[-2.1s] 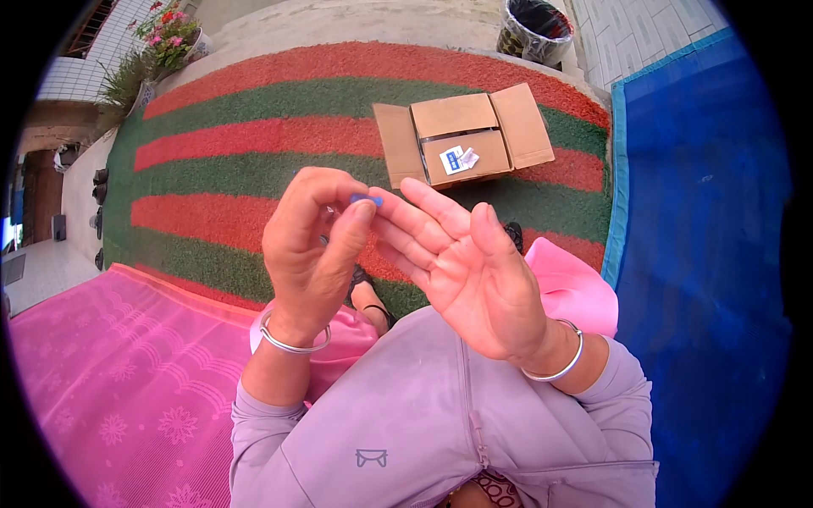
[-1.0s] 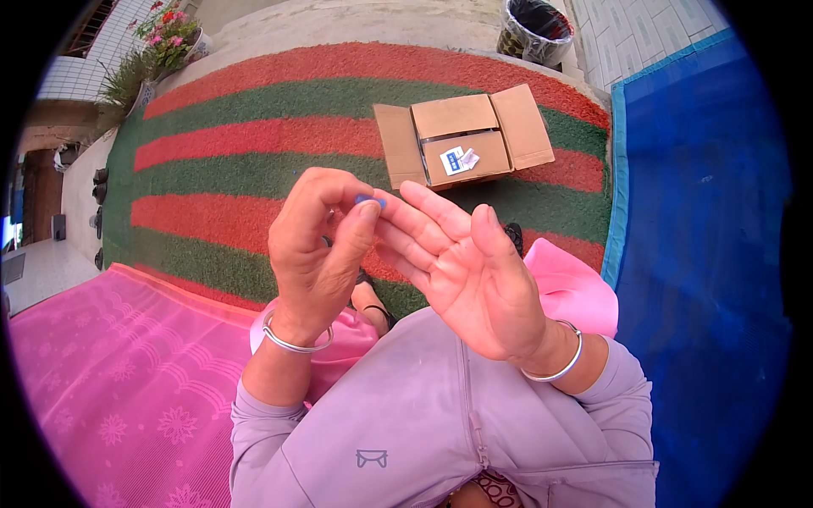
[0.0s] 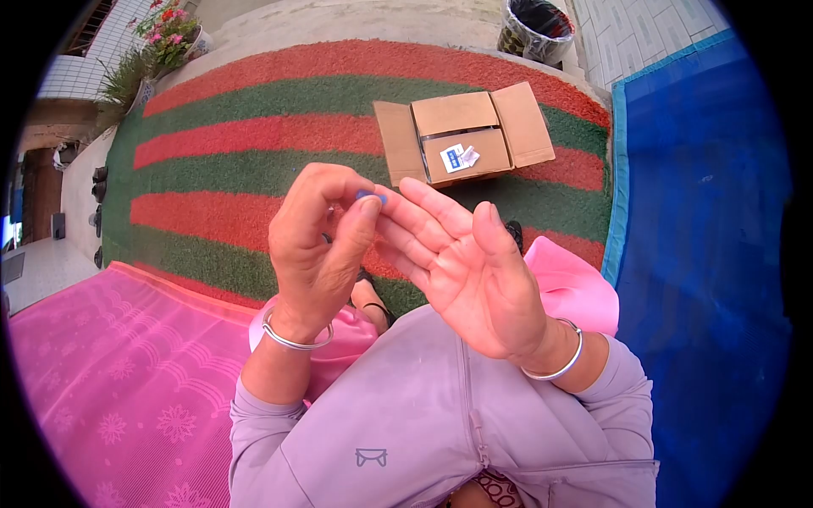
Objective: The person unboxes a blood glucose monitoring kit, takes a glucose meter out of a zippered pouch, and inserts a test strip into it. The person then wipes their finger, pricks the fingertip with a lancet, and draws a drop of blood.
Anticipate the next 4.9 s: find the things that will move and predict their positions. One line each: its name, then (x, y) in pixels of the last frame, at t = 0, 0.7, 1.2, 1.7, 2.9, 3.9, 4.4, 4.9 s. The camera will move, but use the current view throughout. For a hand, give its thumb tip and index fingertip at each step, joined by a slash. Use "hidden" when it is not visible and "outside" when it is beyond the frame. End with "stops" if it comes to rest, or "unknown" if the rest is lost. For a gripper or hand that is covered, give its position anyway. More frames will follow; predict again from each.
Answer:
small blue lancet: hidden (372, 196) (374, 196) hidden (373, 196) (364, 199) (348, 193) (426, 161)

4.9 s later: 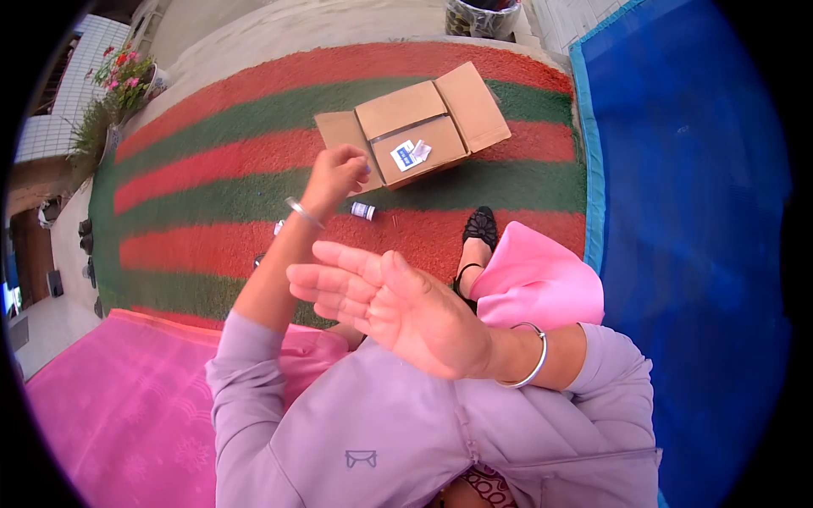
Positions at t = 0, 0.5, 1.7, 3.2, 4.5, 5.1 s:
small blue lancet: (367, 168) hidden hidden hidden (409, 152) (409, 152)
small white alcohol wipe: (420, 151) (420, 151) (420, 151) (420, 151) (402, 144) (396, 226)
left hand: (362, 158)/(366, 161) (392, 162)/(389, 163) (290, 295)/(287, 265) (304, 274)/(308, 203) (373, 134)/(372, 127) (377, 237)/(381, 215)
right hand: (395, 245)/(316, 249) (436, 221)/(345, 226) (416, 201)/(290, 225) (440, 212)/(333, 221) (540, 171)/(438, 150) (475, 210)/(395, 212)

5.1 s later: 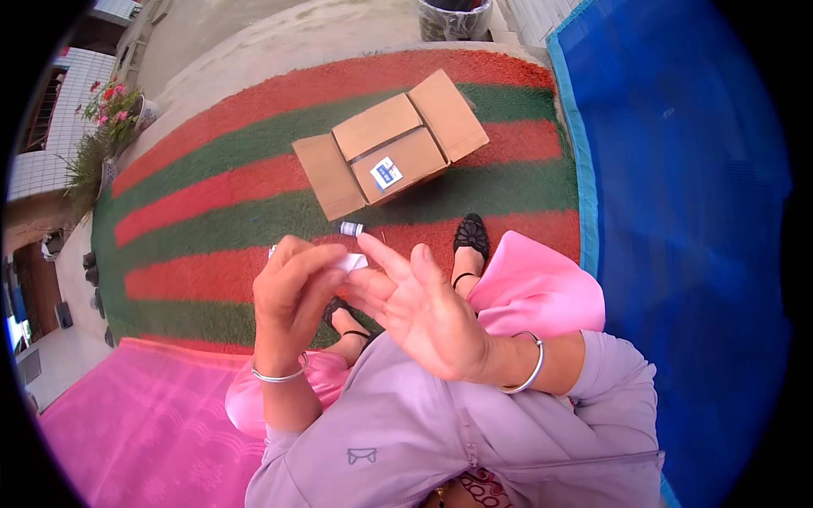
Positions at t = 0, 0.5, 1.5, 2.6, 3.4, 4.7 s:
small white alcohol wipe: (352, 263) (355, 194) (365, 183) stops
left hand: (341, 272)/(340, 252) (345, 193)/(351, 198) (294, 345)/(280, 293) (283, 335)/(274, 311) (267, 331)/(259, 314) (298, 346)/(262, 281)
right hand: (428, 240)/(359, 244) (430, 242)/(381, 237) (407, 242)/(292, 257) unknown

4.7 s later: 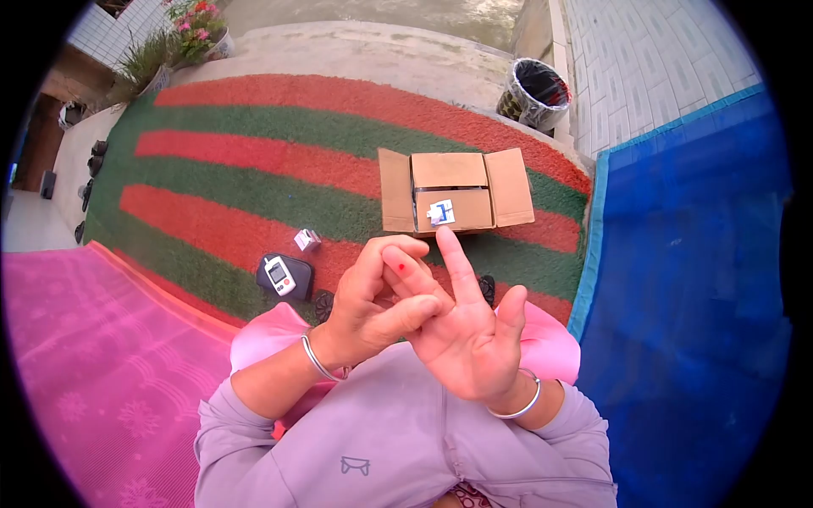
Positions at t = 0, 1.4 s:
left hand: (431, 309)/(417, 245) (381, 297)/(385, 276)

